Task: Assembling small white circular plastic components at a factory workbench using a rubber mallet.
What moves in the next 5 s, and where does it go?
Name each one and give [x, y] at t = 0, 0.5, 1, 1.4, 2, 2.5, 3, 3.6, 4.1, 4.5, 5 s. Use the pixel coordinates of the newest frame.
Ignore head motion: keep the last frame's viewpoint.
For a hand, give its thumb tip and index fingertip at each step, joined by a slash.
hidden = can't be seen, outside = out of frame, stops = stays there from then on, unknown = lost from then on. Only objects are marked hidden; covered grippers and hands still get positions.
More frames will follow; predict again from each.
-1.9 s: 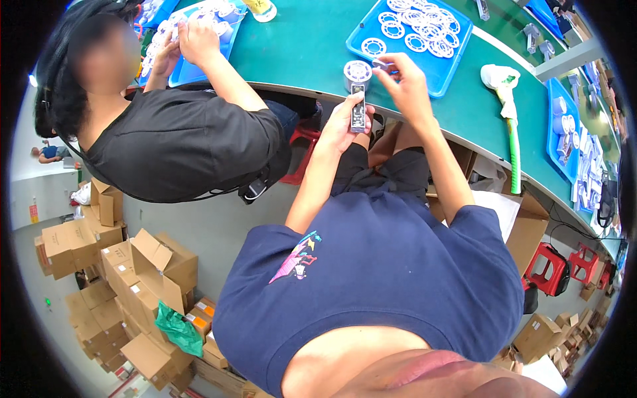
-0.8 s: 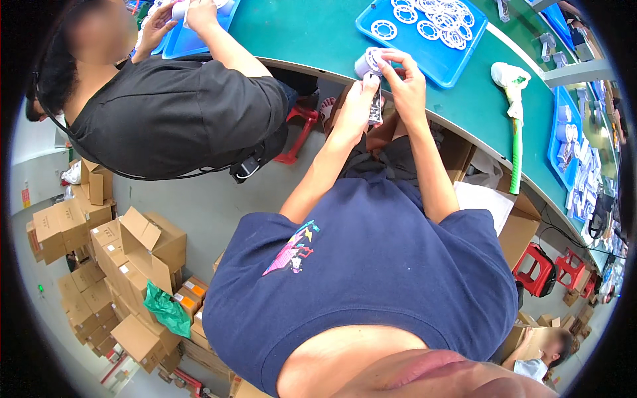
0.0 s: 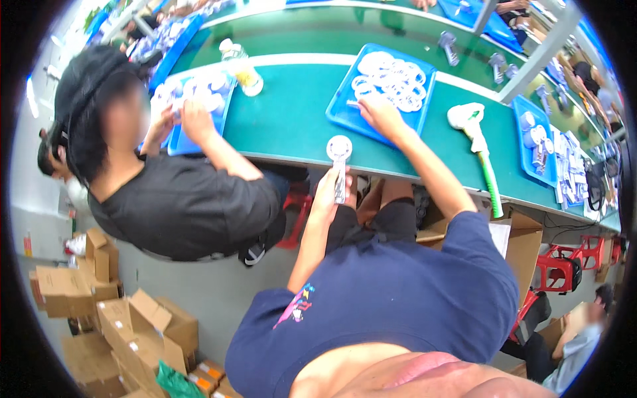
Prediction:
lavender handheld fan body: [339, 166] [339, 160] [348, 166] [362, 167] [363, 170] [361, 170] [363, 170] [368, 169] stops
white slotted plastic ring: [355, 104] [438, 126] [437, 134] [421, 131] [369, 151] [366, 151] [369, 153] [370, 154] [369, 153] stops
white-wrapped mallet with green handle: [479, 145] [479, 145] [479, 145] [479, 145] [479, 145] [479, 145] [472, 130] [431, 149] [418, 142] [414, 123] [388, 114]
left hand: [335, 166]/[348, 169] [333, 160]/[346, 165] [343, 165]/[354, 171] [358, 166]/[368, 172] [349, 162]/[366, 175] [351, 163]/[367, 174] [360, 161]/[368, 176] [370, 159]/[370, 180] [370, 159]/[366, 180] [370, 159]/[366, 178] [376, 160]/[369, 181]
right hand: [362, 110]/[362, 104] [438, 125]/[442, 116] [428, 142]/[436, 122] [415, 140]/[430, 120] [368, 163]/[372, 135] [381, 157]/[394, 126] [463, 129]/[474, 132] [425, 140]/[424, 141] [412, 142]/[415, 142] [402, 126]/[409, 125] [377, 120]/[382, 111]

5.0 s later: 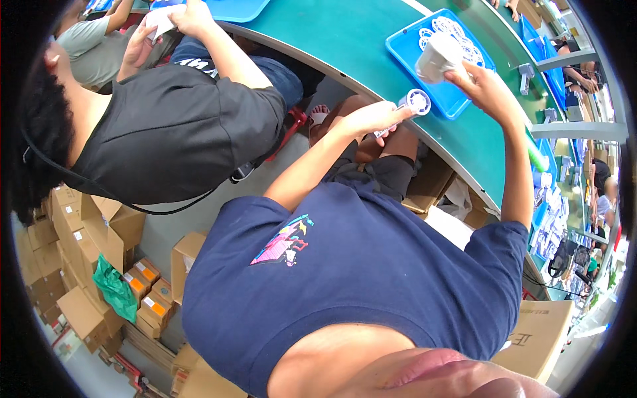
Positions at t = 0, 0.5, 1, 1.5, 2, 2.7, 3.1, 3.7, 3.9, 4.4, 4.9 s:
lavender handheld fan body: [403, 111] [403, 115] [410, 124] [417, 119] [416, 105] [389, 108] [378, 103] [376, 95] [401, 85] [411, 77] [442, 91]
white slotted plastic ring: [418, 101] [416, 98] [420, 99] [424, 99] [425, 99] [403, 90] [395, 88] [386, 72] hidden hidden hidden
white-wrapped mallet with green handle: [464, 80] [446, 85] [448, 110] [454, 132] [423, 145] [425, 117] [440, 122] [450, 100] stops
left hand: [415, 112]/[396, 127] [398, 104]/[407, 126] [406, 105]/[416, 126] [408, 107]/[420, 130] [416, 117]/[425, 122] [383, 95]/[392, 117] [373, 91]/[379, 113] [372, 85]/[383, 108] [399, 84]/[402, 81] [401, 69]/[398, 78] [374, 58]/[365, 70]
right hand: [446, 77]/[448, 72] [429, 86]/[437, 78] [433, 108]/[443, 91] [442, 135]/[463, 119] [416, 146]/[437, 134] [418, 125]/[434, 122] [427, 118]/[440, 117] [440, 102]/[444, 98] [409, 110]/[391, 112] [399, 103]/[390, 111] [439, 118]/[432, 129]

